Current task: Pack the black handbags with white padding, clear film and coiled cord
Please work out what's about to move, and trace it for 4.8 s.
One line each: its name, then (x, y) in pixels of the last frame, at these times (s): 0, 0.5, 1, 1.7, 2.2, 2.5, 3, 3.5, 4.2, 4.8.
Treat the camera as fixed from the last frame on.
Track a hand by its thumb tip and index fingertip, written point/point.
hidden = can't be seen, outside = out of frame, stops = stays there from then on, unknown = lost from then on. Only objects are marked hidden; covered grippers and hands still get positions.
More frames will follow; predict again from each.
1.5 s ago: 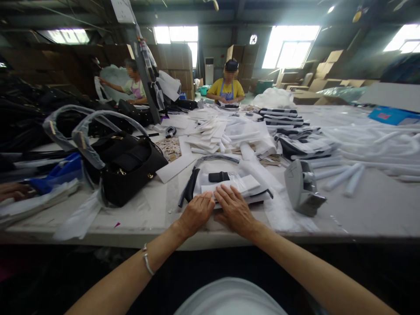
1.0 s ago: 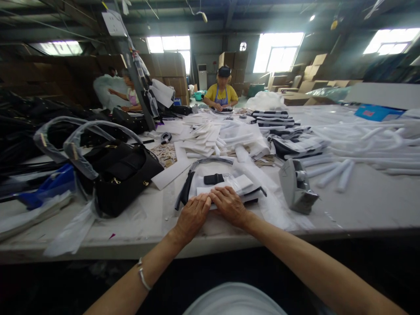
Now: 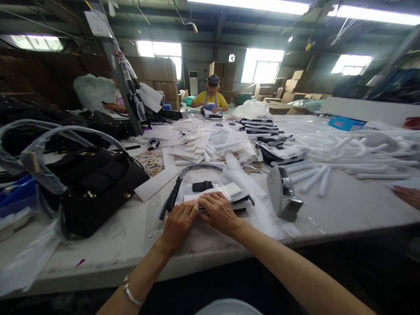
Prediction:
black handbag wrapped in white padding: (206, 194) (198, 197) (196, 189) (191, 185) (196, 184) (202, 186) (206, 196) stops
clear film strip: hidden hidden (248, 201) (233, 231) (215, 223) (215, 235) (216, 196) (195, 184) (218, 184) (222, 186)
left hand: (194, 211)/(200, 203) (181, 216)/(189, 207) (169, 215)/(171, 200) (168, 209)/(164, 199) (170, 208)/(168, 198) (178, 208)/(182, 198) (196, 215)/(201, 208) (194, 216)/(201, 210) (194, 215)/(201, 209) (195, 213)/(202, 206)
right hand: (199, 213)/(198, 204) (259, 175)/(258, 177) (244, 189)/(243, 191) (220, 204)/(221, 192) (204, 200)/(202, 195) (223, 247)/(220, 234) (209, 190)/(212, 195) (188, 183)/(180, 186) (198, 175)/(202, 174) (202, 175)/(204, 170)

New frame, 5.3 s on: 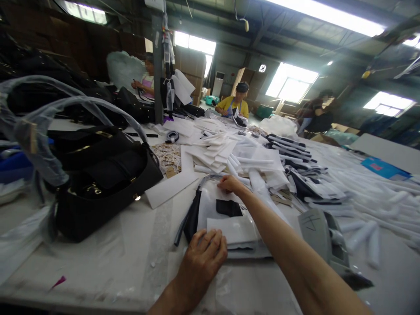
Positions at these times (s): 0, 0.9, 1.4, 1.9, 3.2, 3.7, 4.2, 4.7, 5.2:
clear film strip: (247, 216) (257, 229) stops
clear film strip: outside outside outside outside outside outside (228, 227) (227, 219) (227, 216)
left hand: (220, 252)/(228, 241) (215, 249)/(223, 240) (214, 249)/(229, 241) (215, 251)/(227, 247) (224, 253)/(225, 246) (223, 253)/(228, 253) (226, 246)/(225, 252) (223, 238)/(225, 236) (240, 251)/(236, 233)

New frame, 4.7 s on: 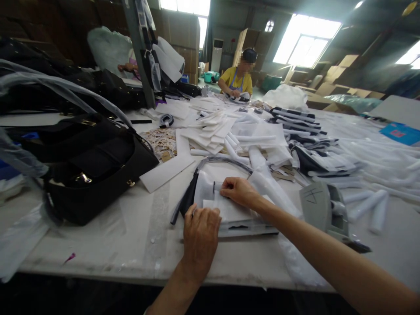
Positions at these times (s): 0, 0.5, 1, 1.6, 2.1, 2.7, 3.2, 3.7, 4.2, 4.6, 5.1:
left hand: (217, 216)/(219, 214) (234, 227)/(230, 210) (234, 230)/(230, 210) (234, 231)/(229, 209) (230, 226)/(230, 211) (235, 230)/(231, 212) (236, 232)/(231, 211) (235, 230)/(230, 210) (226, 207)/(226, 209) (223, 227)/(224, 219) (199, 183)/(198, 179)
right hand: (222, 193)/(223, 193) (222, 188)/(222, 184) (379, 210)/(372, 212) (361, 221)/(363, 228) (347, 270)/(361, 288) (224, 197)/(223, 192) (221, 170)/(219, 168) (234, 173)/(228, 167) (248, 190)/(248, 180) (252, 204)/(248, 191) (248, 208)/(244, 198)

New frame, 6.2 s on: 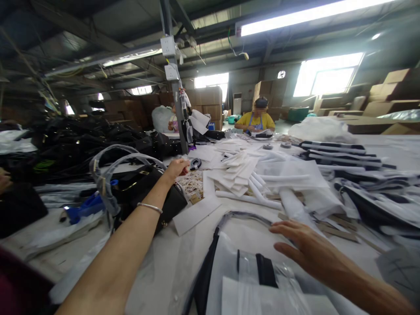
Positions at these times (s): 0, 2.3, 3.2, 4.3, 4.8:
brown hang tag with string: hidden hidden (282, 274) (231, 235) (210, 224)

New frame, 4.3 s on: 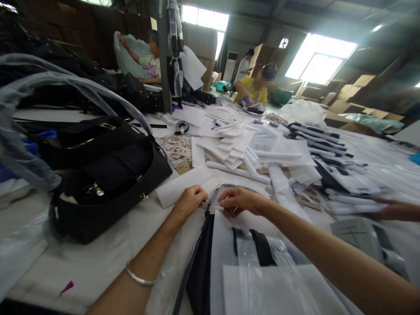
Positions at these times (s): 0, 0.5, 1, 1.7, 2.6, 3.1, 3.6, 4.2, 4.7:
brown hang tag with string: (226, 210) (206, 198) (203, 196) (209, 200) (181, 192) (208, 196) (202, 239) stops
pile of white padding sheets: (230, 146) (230, 146) (230, 146) (230, 146) (230, 146) (230, 146) (230, 146) (230, 146) (232, 126)
left hand: (206, 195)/(205, 199) (210, 190)/(205, 192) (204, 190)/(201, 189) (208, 191)/(205, 183) (179, 187)/(174, 187) (212, 204)/(213, 202) (207, 209)/(206, 207) (235, 180)/(238, 173) (236, 147)/(241, 140)
right hand: (220, 207)/(221, 204) (219, 198)/(216, 196) (205, 198)/(208, 195) (207, 193)/(212, 194) (203, 200)/(202, 197) (250, 239)/(243, 226) (256, 260)/(246, 242) (263, 249)/(251, 229) (255, 181)/(249, 175)

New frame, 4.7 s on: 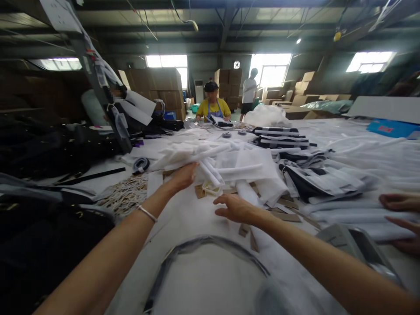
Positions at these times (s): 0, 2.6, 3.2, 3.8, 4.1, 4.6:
coiled black cord in film: (140, 165) (171, 191) (199, 252) (202, 261) stops
pile of white padding sheets: (180, 156) (155, 174) stops
left hand: (194, 175)/(200, 164) (180, 187)/(182, 186) (184, 236)/(203, 225) (253, 244)/(236, 173) (248, 236)/(235, 176) (164, 229)/(175, 224)
right hand: (218, 213)/(213, 205) outside/(237, 269) (227, 241)/(221, 233) (285, 238)/(283, 178) (302, 246)/(296, 181) (208, 236)/(191, 226)

